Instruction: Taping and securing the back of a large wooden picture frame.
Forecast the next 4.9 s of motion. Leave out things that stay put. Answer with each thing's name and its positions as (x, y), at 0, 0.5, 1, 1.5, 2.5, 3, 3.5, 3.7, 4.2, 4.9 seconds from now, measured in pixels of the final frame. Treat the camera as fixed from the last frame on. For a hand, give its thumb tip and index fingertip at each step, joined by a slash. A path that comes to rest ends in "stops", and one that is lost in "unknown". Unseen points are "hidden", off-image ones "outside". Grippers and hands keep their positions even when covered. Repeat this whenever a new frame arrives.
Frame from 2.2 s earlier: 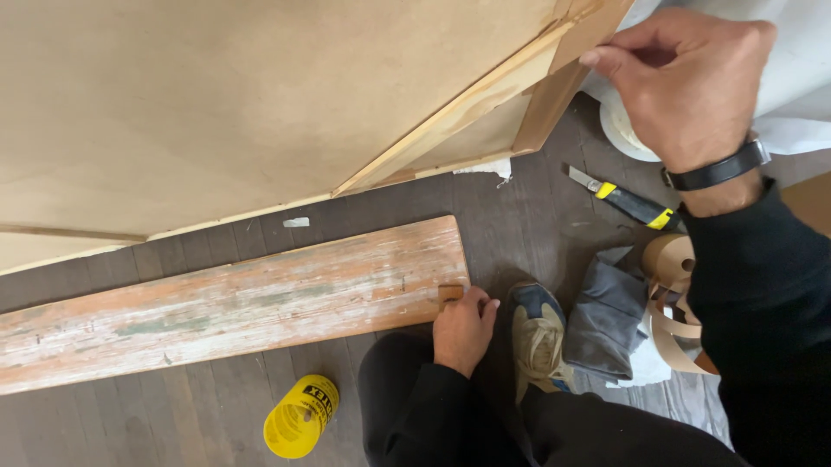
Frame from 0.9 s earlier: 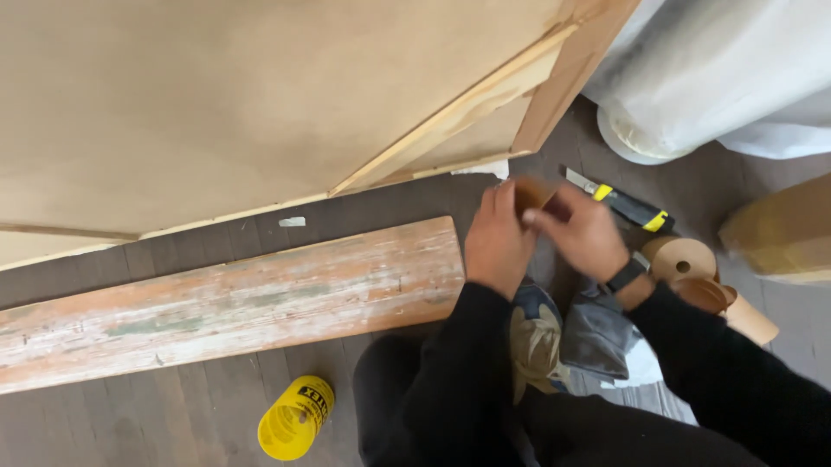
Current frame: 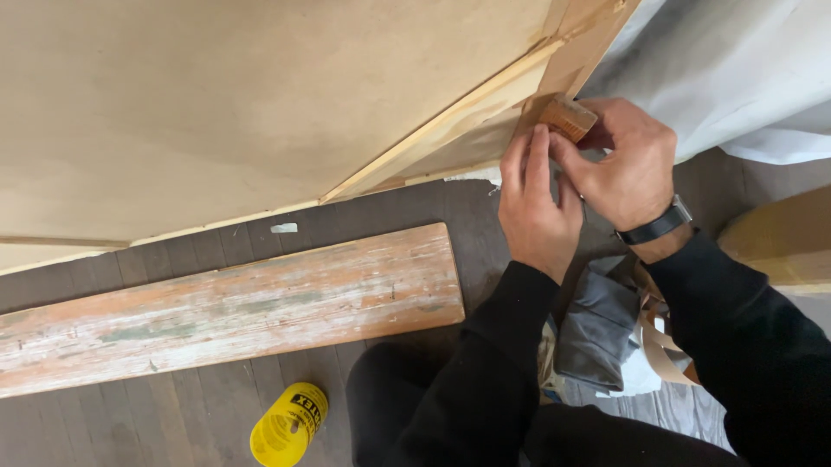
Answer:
small wooden block: (566, 118) (575, 101) (561, 106) (535, 143) (559, 100) (541, 132) (523, 178) (519, 160) (519, 136) (518, 154)
left hand: (561, 165)/(542, 126) (575, 155)/(549, 106) (556, 155)/(540, 111) (532, 172)/(521, 140) (550, 145)/(537, 99) (540, 157)/(524, 126) (517, 191)/(498, 168) (512, 175)/(496, 162) (514, 152)/(498, 152) (505, 226)/(487, 215)
right hand: (546, 132)/(572, 109) (563, 130)/(586, 98) (554, 142)/(576, 127) (528, 168)/(546, 161) (552, 135)/(573, 125) (531, 155)/(550, 150) (531, 182)/(536, 173) (528, 170)/(539, 157) (529, 141)/(522, 162) (534, 140)/(530, 163)

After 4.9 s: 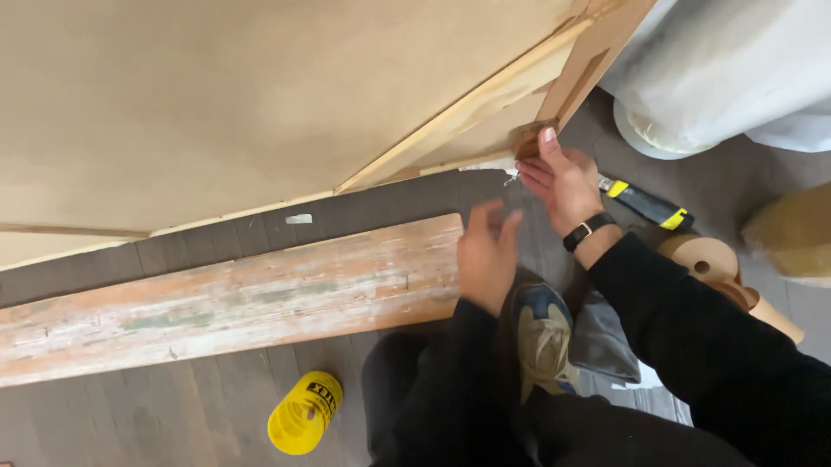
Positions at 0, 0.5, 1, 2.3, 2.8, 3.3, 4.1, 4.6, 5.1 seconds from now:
small wooden block: (535, 139) (549, 112) (564, 94) (520, 137) (517, 138) (518, 141) (525, 114) (530, 107) (541, 145)
left hand: (520, 213)/(502, 203) (522, 313)/(501, 291) (527, 310)/(504, 287) (502, 151)/(480, 153) (496, 139)/(485, 151) (509, 142)/(491, 161) (503, 121)/(495, 138) (492, 108)/(484, 129) (508, 169)/(517, 172)
right hand: (552, 124)/(548, 148) (572, 96)/(552, 134) (597, 82)/(569, 120) (571, 126)/(524, 147) (535, 133)/(528, 145) (536, 135)/(527, 152) (548, 113)/(542, 133) (552, 101)/(548, 129) (535, 150)/(544, 147)

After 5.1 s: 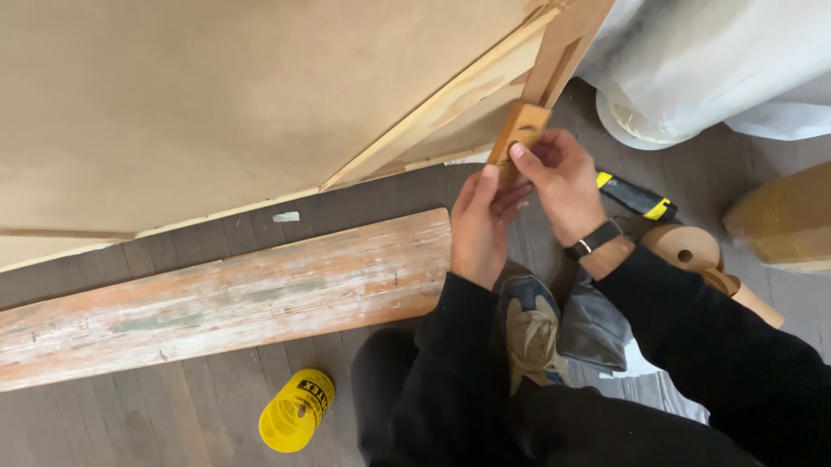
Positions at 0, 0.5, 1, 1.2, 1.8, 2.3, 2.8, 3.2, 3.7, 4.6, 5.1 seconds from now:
small wooden block: (518, 143) (544, 116) (568, 96) (572, 96) (569, 92) (534, 263) (510, 286) (509, 287) (510, 286) (520, 282) (519, 279)
left hand: (485, 168)/(494, 170) (533, 154)/(530, 139) (560, 146)/(564, 128) (554, 140)/(559, 111) (543, 132)/(541, 87) (517, 287)/(526, 257) (495, 300)/(506, 281) (494, 301)/(504, 280) (496, 299)/(504, 278) (506, 295)/(513, 276) (503, 295)/(510, 276)
right hand: (511, 148)/(521, 145) (545, 131)/(555, 120) (590, 116)/(596, 100) (579, 135)/(594, 84) (555, 146)/(579, 75) (540, 101)/outside (510, 105)/(575, 13) (519, 82)/outside outside outside (609, 26)/outside

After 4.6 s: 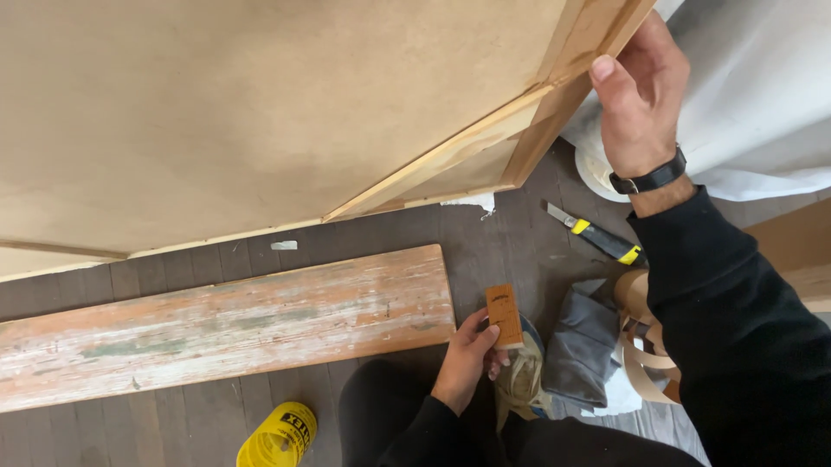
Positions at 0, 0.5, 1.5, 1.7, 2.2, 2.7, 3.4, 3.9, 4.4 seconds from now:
small wooden block: (504, 317) (502, 314) (500, 314) (493, 310) (487, 297) stops
left hand: (490, 328)/(497, 311) (488, 328)/(494, 310) (487, 327)/(491, 308) (484, 325)/(482, 303) (480, 243)/(473, 228) (487, 106)/(496, 90) (504, 83)/(530, 53) (517, 75)/(523, 47) (408, 308)/(409, 306)
right hand: (599, 70)/(605, 7) (579, 110)/(613, 66) (516, 129)/(531, 76) (465, 246)/(451, 204) (496, 334)/(482, 296) (511, 341)/(487, 295) stops

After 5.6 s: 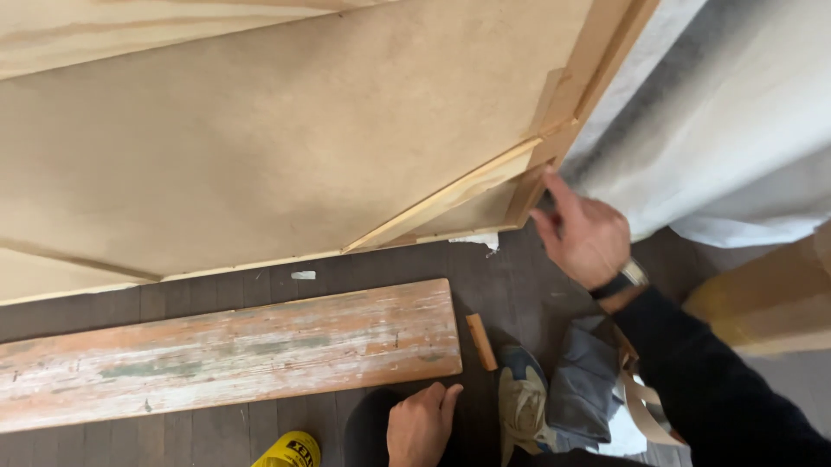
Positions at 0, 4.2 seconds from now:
right hand: (539, 211)/(551, 170) (503, 455)/(495, 436)

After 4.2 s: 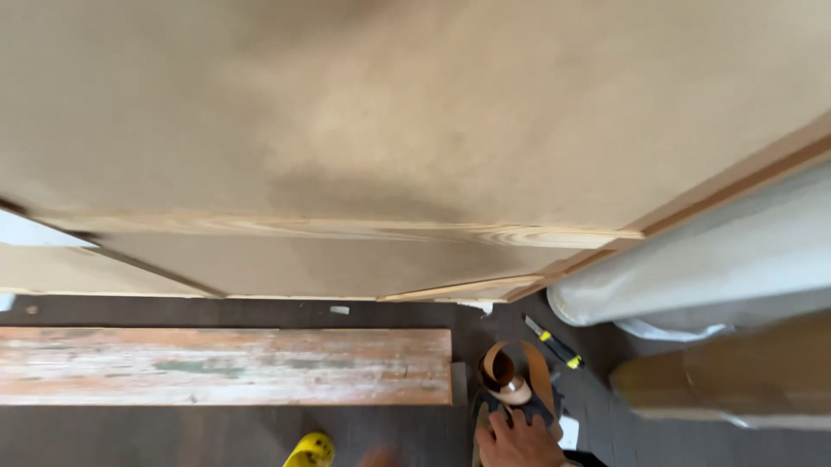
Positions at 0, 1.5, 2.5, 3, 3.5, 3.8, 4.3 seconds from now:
right hand: (490, 440)/(487, 430) outside unknown

